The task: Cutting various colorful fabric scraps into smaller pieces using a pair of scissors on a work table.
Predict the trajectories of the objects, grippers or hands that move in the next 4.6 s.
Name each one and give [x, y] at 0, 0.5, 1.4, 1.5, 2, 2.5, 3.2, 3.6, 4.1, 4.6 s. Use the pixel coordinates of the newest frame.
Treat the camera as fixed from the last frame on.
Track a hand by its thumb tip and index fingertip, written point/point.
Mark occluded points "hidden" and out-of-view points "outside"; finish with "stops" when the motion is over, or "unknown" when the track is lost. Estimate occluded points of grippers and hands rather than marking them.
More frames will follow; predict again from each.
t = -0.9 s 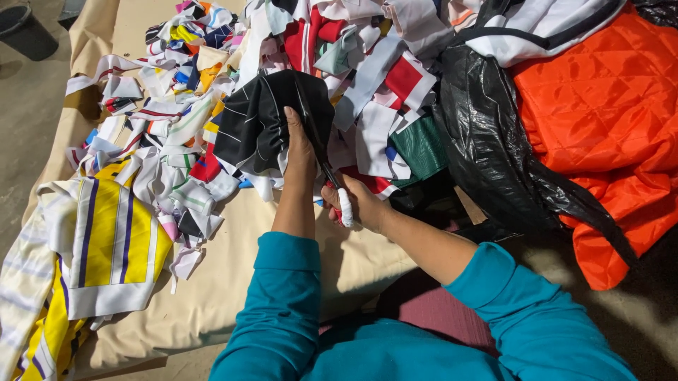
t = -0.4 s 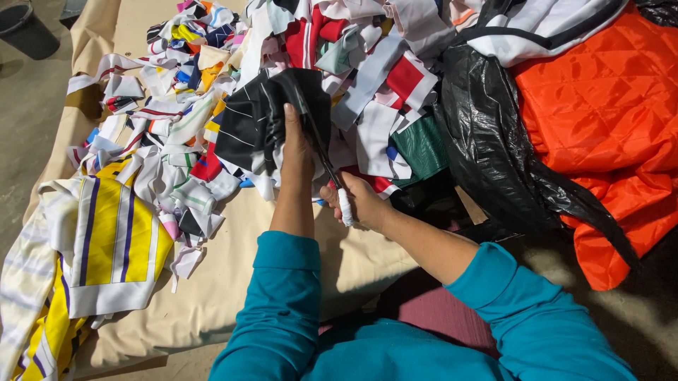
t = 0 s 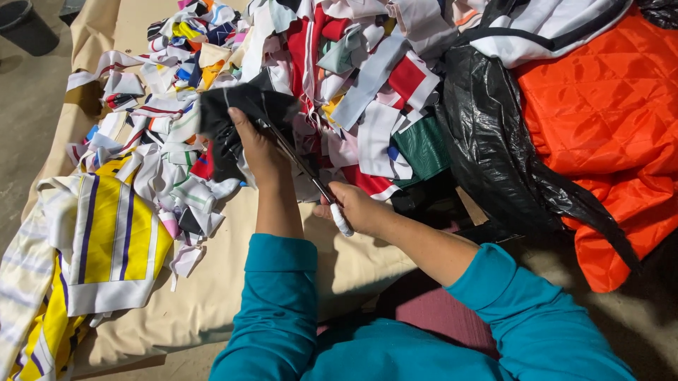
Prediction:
black fabric with thin white stripes: [250, 125] [265, 115] [270, 115] [273, 115] [271, 116] stops
scissors with white and red wrapped handles: [308, 174] [322, 172] [323, 166] [325, 165] [324, 165] [315, 171] [319, 167] stops
left hand: [235, 101]/[256, 85] [269, 105]/[297, 90] [283, 107]/[309, 97] [287, 110]/[312, 102] [284, 101]/[311, 96] [259, 104]/[287, 94] [272, 107]/[300, 99] [276, 109]/[302, 102] [275, 106]/[298, 98] [276, 102]/[297, 94]
right hand: [315, 211]/[324, 204] [319, 187]/[323, 207] [322, 183]/[321, 194] [321, 180]/[324, 193] [319, 187]/[328, 194] [313, 193]/[320, 204] [317, 192]/[326, 198] [316, 192]/[325, 199] [315, 192]/[326, 200] [318, 187]/[327, 199]

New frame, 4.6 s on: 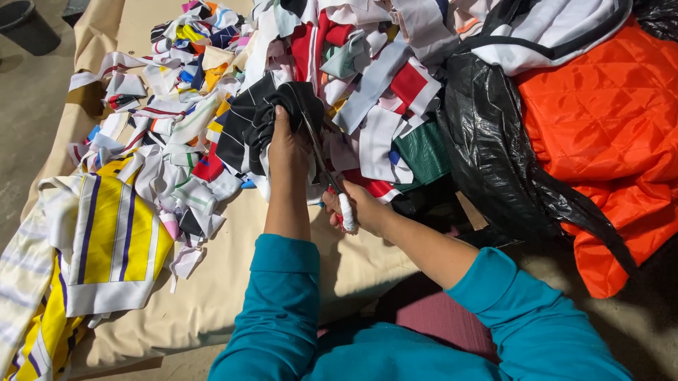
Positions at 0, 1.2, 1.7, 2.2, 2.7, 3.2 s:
left hand: [278, 107]/[299, 99] [274, 111]/[293, 102] [273, 105]/[292, 94] [260, 110]/[282, 98] [279, 114]/[299, 104] [279, 109]/[297, 113]

